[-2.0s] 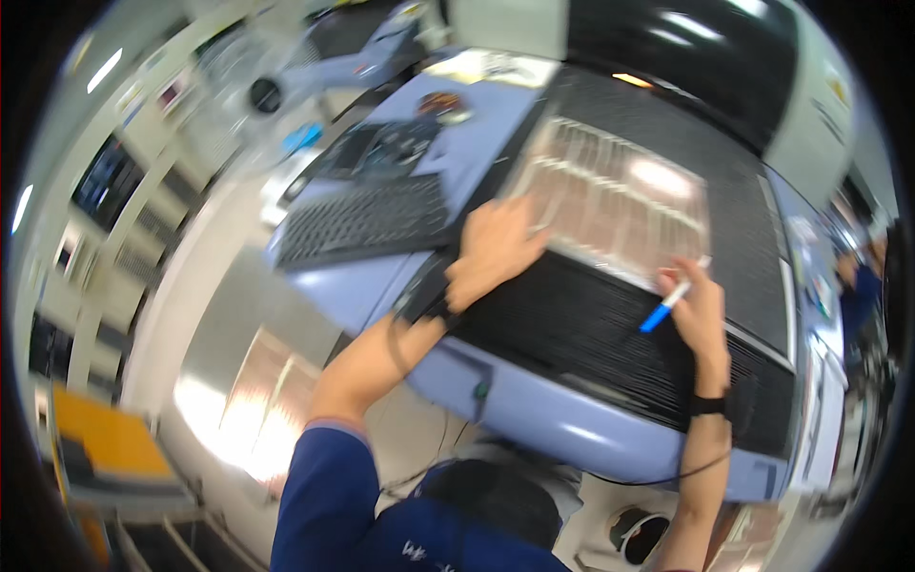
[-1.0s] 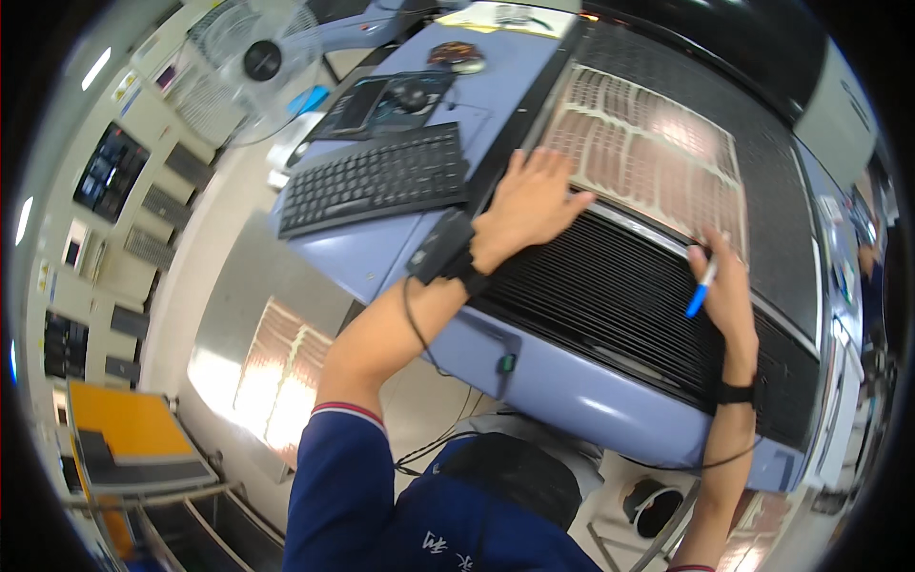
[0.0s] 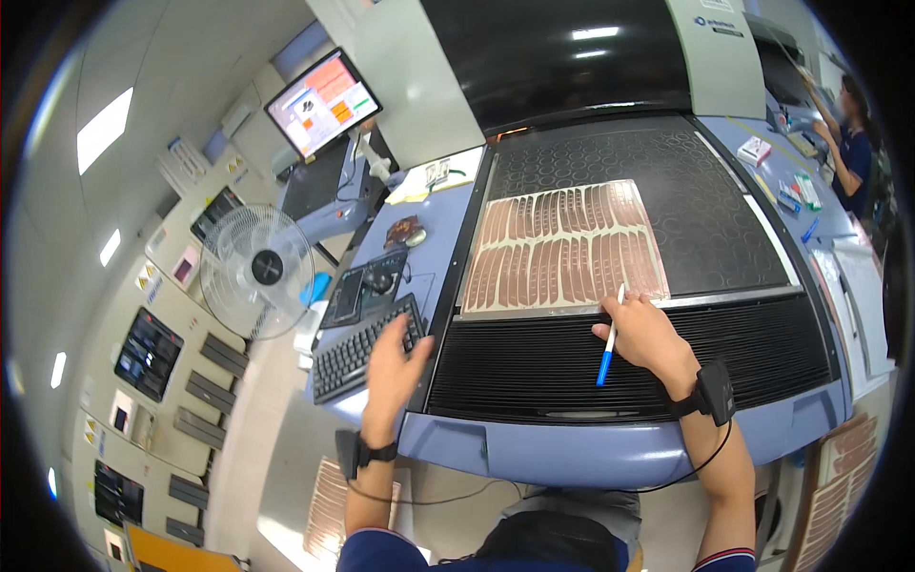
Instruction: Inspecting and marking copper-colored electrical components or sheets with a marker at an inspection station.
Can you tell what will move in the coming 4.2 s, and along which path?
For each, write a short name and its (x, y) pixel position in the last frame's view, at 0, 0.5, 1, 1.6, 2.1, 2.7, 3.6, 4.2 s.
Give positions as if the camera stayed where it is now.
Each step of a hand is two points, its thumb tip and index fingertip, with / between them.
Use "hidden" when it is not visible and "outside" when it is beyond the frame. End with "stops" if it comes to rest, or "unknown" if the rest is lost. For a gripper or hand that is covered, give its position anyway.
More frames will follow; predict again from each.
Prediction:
white marker with blue cap: (610, 339) (604, 331) (561, 370) (576, 357) (662, 238) (674, 275) (663, 301) (650, 289)
copper patterned sheet: (563, 249) (565, 245) (557, 173) hidden hidden hidden hidden hidden
left hand: (429, 341)/(405, 318) (412, 337)/(404, 324) (518, 329)/(515, 321) (519, 316)/(510, 314) (503, 504)/(501, 496) unknown
right hand: (597, 325)/(613, 311) (590, 323)/(607, 308) (543, 362)/(532, 329) (557, 346)/(546, 317) (645, 222)/(645, 209) (639, 244)/(636, 226) (619, 261)/(617, 247) (626, 262)/(622, 253)

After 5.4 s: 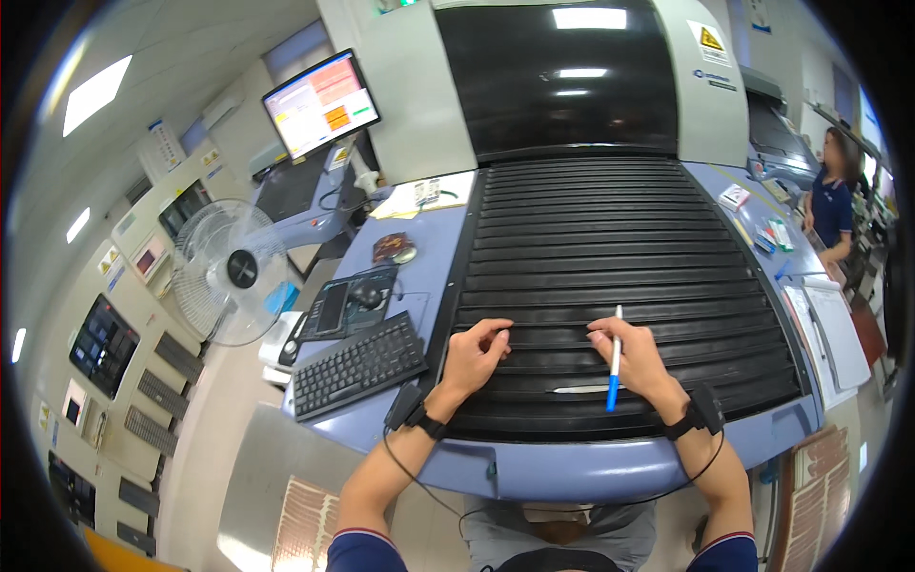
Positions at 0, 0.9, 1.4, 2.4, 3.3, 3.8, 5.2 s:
white marker with blue cap: (616, 359) (583, 355) (588, 371) (585, 369) (601, 357) (622, 340) (690, 406)
copper patterned sheet: hidden hidden hidden hidden (559, 195) (559, 280) (530, 382)
left hand: (505, 333)/(509, 323) (501, 332)/(495, 333) (513, 345)/(506, 344) (511, 342)/(503, 341) (480, 324)/(474, 323) (494, 341)/(471, 308) (400, 454)/(374, 422)
right hand: (596, 336)/(594, 326) (570, 332)/(571, 322) (569, 351)/(568, 337) (570, 348)/(570, 336) (587, 334)/(586, 323) (606, 327)/(610, 309) (646, 399)/(643, 402)

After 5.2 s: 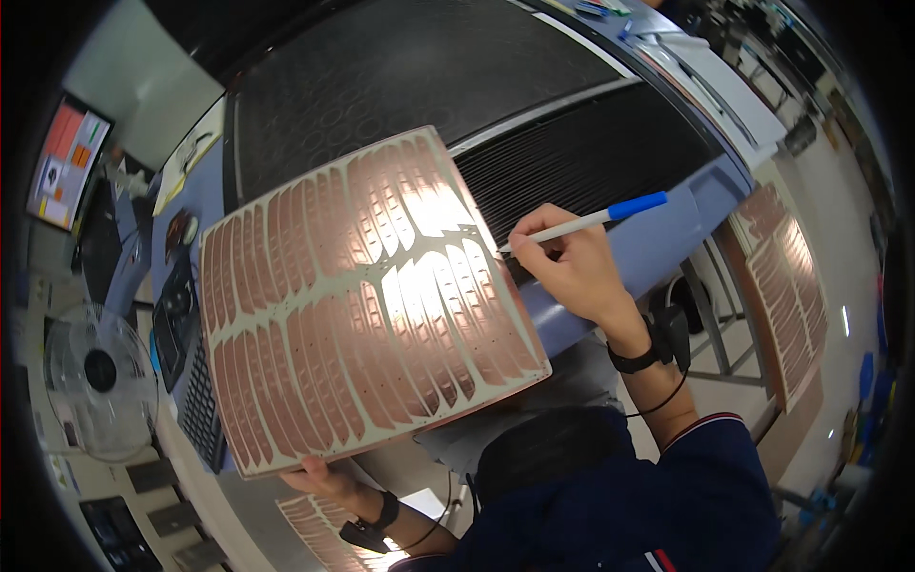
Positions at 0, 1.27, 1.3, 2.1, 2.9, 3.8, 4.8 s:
white marker with blue cap: (583, 223) (573, 245) (573, 246) (604, 239) (635, 207) (642, 207) (766, 297)
copper patterned sheet: (357, 297) (365, 297) (364, 298) (352, 311) (350, 539) (346, 540) hidden
left hand: (303, 457)/(266, 434) (292, 462)/(259, 439) (292, 462)/(259, 439) (278, 479)/(258, 442) outside/(417, 571) (389, 518)/(375, 521) (342, 476)/(340, 480)
right hand: (516, 239)/(515, 244) (510, 262)/(517, 265) (510, 261)/(517, 265) (535, 240)/(536, 246) (580, 205)/(574, 208) (583, 199)/(577, 204) (770, 268)/(768, 259)

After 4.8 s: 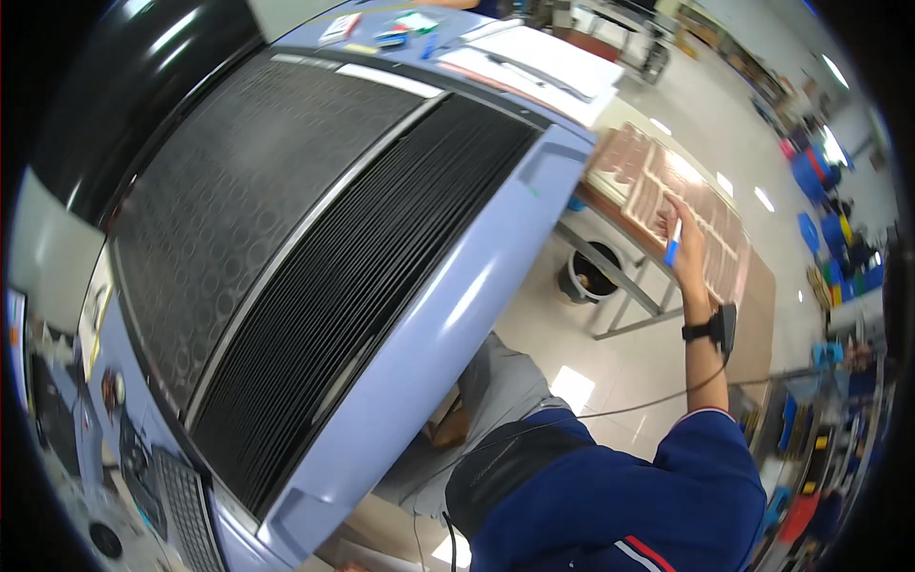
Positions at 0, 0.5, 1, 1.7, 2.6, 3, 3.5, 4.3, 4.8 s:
white marker with blue cap: (675, 239) (704, 277) (735, 229) (696, 244) (660, 186) (668, 164) (119, 145) (253, 354) (263, 359)
copper patterned sheet: (689, 214) (685, 223) (725, 173) (390, 29) (386, 68) (317, 57) (126, 267) (193, 279) (180, 287)
left hand: (352, 564)/(353, 568) (315, 561)/(307, 562) outside (273, 565)/(253, 541) (276, 555)/(262, 536) (279, 556)/(267, 537) (275, 552)/(263, 531) (273, 559)/(262, 540) (197, 526)/(190, 519)
right hand: (667, 210)/(663, 202) (717, 268)/(718, 246) (739, 218)/(741, 202) (621, 154)/(603, 133) (594, 115)/(573, 111) (576, 69)/(536, 60) (89, 197)/(87, 158) (241, 372)/(236, 333) (237, 366)/(220, 335)

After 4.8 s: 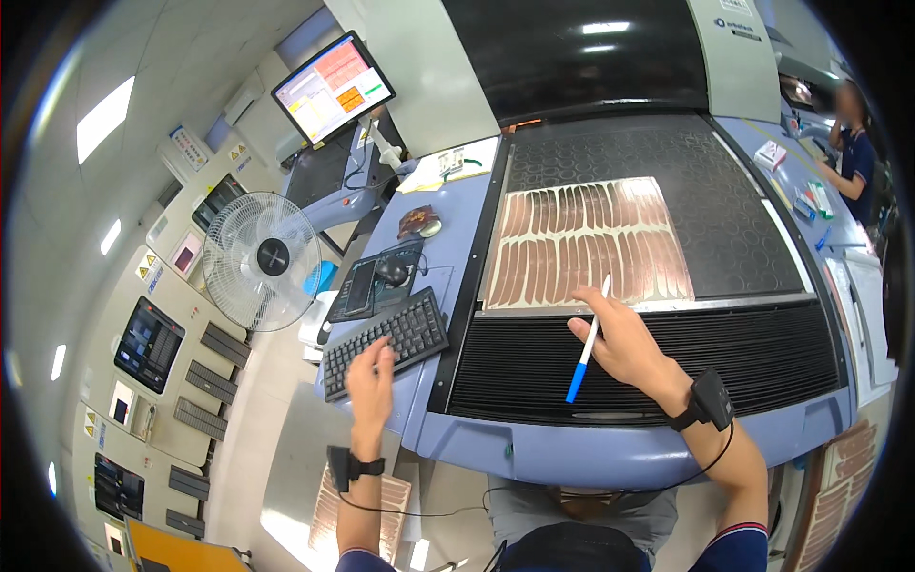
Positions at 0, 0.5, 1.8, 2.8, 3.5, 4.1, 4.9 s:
white marker with blue cap: (590, 340) (580, 370) (578, 383) (586, 381) stops
left hand: (389, 349)/(386, 339) (556, 338)/(553, 320) (558, 352)/(555, 342) (564, 352)/(563, 338) stops
right hand: (573, 326)/(579, 297) (571, 352)/(565, 330) (573, 367)/(576, 356) (579, 363)/(579, 354) stops

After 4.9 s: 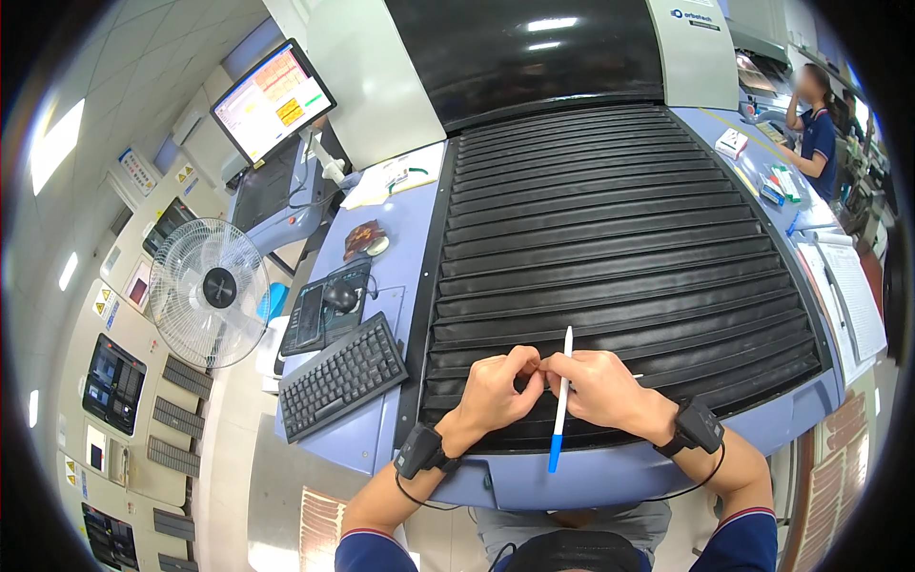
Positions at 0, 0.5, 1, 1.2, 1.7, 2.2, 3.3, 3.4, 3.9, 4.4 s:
white marker with blue cap: (562, 400) (561, 400) (563, 401) (559, 402) (549, 400) (553, 396) (565, 390) (570, 378) (616, 319) (706, 215)
copper patterned sheet: hidden hidden hidden hidden hidden hidden (531, 152) (531, 152) (520, 267) (583, 126)
left hand: (539, 372)/(535, 358) (537, 374)/(534, 359) (538, 372)/(537, 359) (538, 374)/(534, 360) (529, 373)/(526, 365) (524, 362)/(518, 355) (525, 359)/(521, 356) (501, 339)/(494, 339) (484, 324)/(456, 296) (504, 298)/(468, 260)
right hand: (555, 383)/(555, 375) (554, 383)/(554, 376) (554, 383)/(555, 374) (550, 382)/(553, 376) (544, 384)/(547, 375) (547, 380)/(534, 357) (562, 371)/(549, 352) (568, 358)/(553, 339) (602, 302)/(600, 279) (695, 191)/(688, 175)

